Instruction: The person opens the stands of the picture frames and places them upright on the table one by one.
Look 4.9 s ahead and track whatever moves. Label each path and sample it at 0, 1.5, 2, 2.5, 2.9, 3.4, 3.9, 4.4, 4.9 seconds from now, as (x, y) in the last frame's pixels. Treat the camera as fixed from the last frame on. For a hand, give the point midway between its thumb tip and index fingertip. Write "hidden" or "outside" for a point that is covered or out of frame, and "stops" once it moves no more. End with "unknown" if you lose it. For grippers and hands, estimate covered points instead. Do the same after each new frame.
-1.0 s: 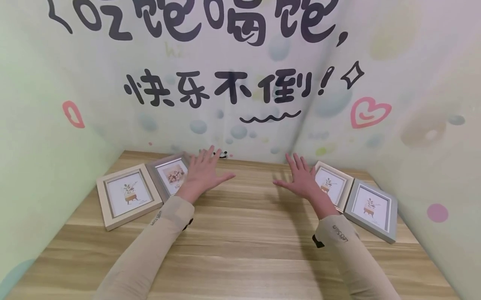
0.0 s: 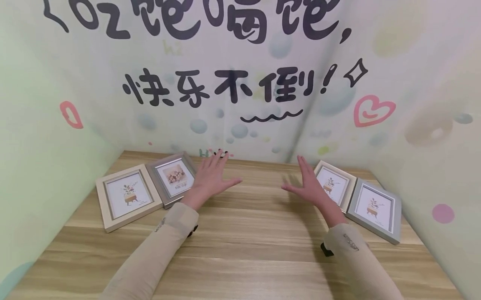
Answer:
right hand: (290, 170) (409, 198) unknown

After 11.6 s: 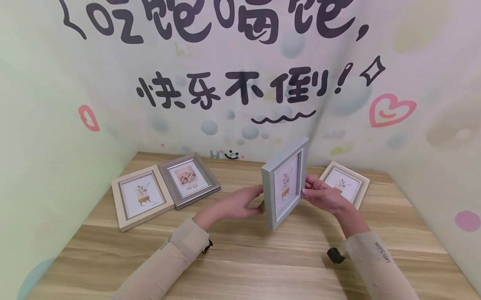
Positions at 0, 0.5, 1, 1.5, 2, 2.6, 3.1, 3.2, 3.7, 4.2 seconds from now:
gray picture frame with plant print: (286, 183) (287, 186) (285, 187) (281, 163) (274, 155) (261, 155) (263, 160) stops
left hand: (268, 198) (266, 199) (260, 188) (253, 175) (254, 172) (245, 167) (249, 170) (249, 169) (267, 159) (304, 169)
right hand: (299, 186) (299, 188) (299, 188) (299, 175) (292, 169) (276, 170) (275, 174) (276, 174) (309, 165) (341, 174)

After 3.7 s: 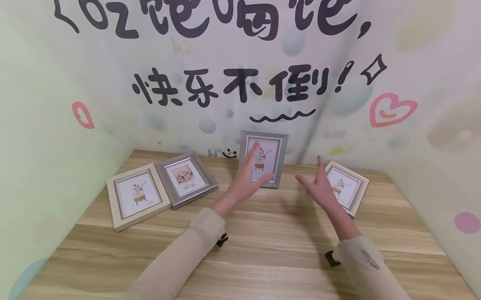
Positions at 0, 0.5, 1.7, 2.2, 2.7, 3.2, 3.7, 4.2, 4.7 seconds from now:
left hand: (266, 158) (303, 169) (313, 193) (315, 194) (318, 194) (314, 190) (313, 186) (313, 183) (312, 182)
right hand: (308, 165) (340, 174) (355, 211) (346, 216) (348, 211) (356, 210) (357, 203) stops

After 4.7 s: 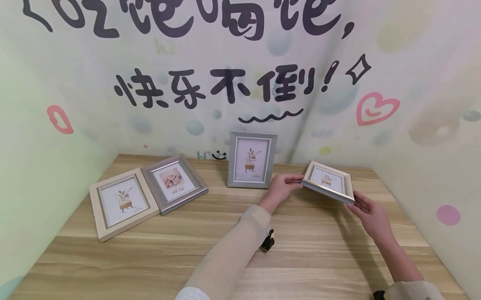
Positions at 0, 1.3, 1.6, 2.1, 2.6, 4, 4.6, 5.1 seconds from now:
cream picture frame with gray sides: (328, 181) (333, 163) (333, 158) (327, 154) (323, 153) (310, 171) stops
left hand: (302, 181) (301, 174) (299, 173) (293, 175) (290, 178) (276, 189) (274, 191) (276, 195)
right hand: (348, 198) (354, 190) (355, 188) (350, 186) (346, 178) (327, 186) stops

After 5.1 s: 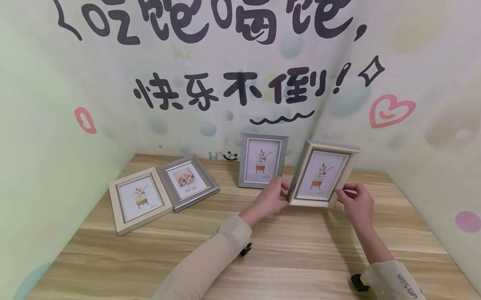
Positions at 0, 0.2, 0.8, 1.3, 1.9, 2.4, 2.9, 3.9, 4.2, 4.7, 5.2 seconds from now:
cream picture frame with gray sides: (320, 175) (319, 178) (314, 192) (312, 194) (310, 197) (310, 199) stops
left hand: (286, 196) (284, 198) (279, 198) (279, 199) (281, 203) (289, 213) (294, 214) (294, 210) (294, 208) (290, 203) (287, 198)
right hand: (338, 188) (337, 188) (322, 189) (319, 191) (320, 194) (322, 197) (323, 198) (323, 197) stops

